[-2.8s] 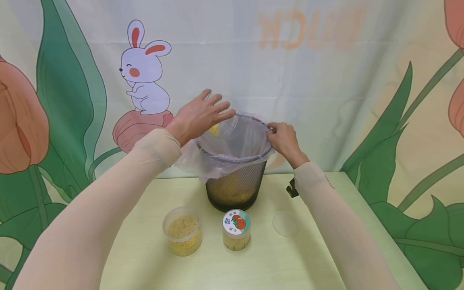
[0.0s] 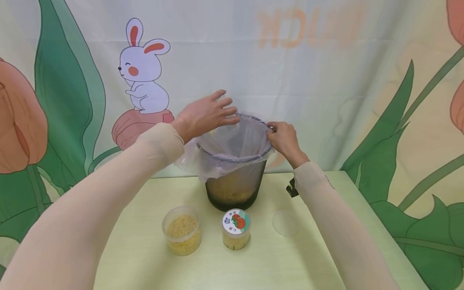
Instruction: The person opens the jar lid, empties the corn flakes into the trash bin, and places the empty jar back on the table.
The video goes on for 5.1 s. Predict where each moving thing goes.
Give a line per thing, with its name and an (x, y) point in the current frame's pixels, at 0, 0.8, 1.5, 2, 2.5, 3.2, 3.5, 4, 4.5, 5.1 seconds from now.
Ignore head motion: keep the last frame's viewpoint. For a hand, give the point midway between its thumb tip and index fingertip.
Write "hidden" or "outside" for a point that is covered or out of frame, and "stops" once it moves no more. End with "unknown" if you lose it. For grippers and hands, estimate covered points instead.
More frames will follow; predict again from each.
clear plastic jar without lid: (223, 126) (222, 124) (205, 110) (198, 105) (192, 110) (183, 135) (182, 146) (176, 162) (175, 169) (180, 178)
left hand: (220, 122) (218, 121) (203, 112) (196, 110) (190, 115) (183, 136) (180, 145) (177, 161) (174, 168) (179, 175)

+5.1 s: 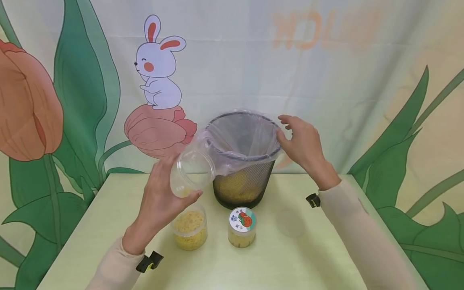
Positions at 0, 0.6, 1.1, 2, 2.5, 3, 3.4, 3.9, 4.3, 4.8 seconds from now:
clear plastic jar without lid: (191, 174) (199, 182) (213, 193) (233, 208) (238, 210) (247, 214) (259, 214) (281, 214) (280, 222) (277, 230)
left hand: (190, 171) (197, 178) (210, 188) (227, 199) (231, 202) (234, 208) (233, 210) (228, 211) (224, 212) (223, 214)
right hand: (268, 127) (257, 148) (242, 171) (225, 200) (228, 202) (236, 203) (249, 203) (263, 206) (266, 210) (265, 215)

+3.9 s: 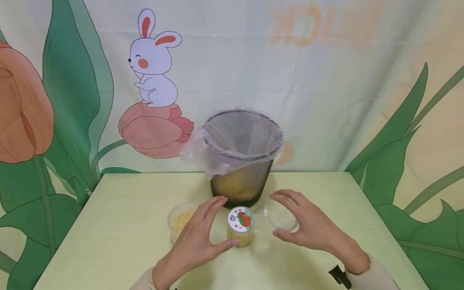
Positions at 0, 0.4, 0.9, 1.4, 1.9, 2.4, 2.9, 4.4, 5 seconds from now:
clear plastic jar without lid: (281, 214) (277, 221) (274, 228) (274, 228) (274, 226) stops
right hand: (262, 206) (265, 209) (264, 214) (264, 214) (265, 212) (264, 211) (262, 207) (250, 212) (249, 213)

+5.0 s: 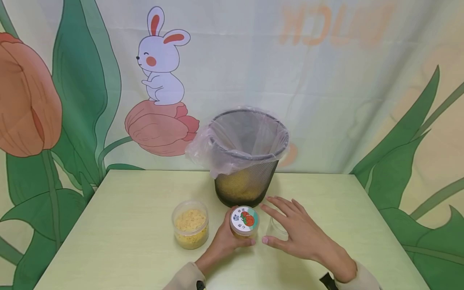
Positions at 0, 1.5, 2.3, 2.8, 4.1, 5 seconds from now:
right hand: (254, 213) (234, 216) (229, 217) (228, 218) (226, 208) (226, 221)

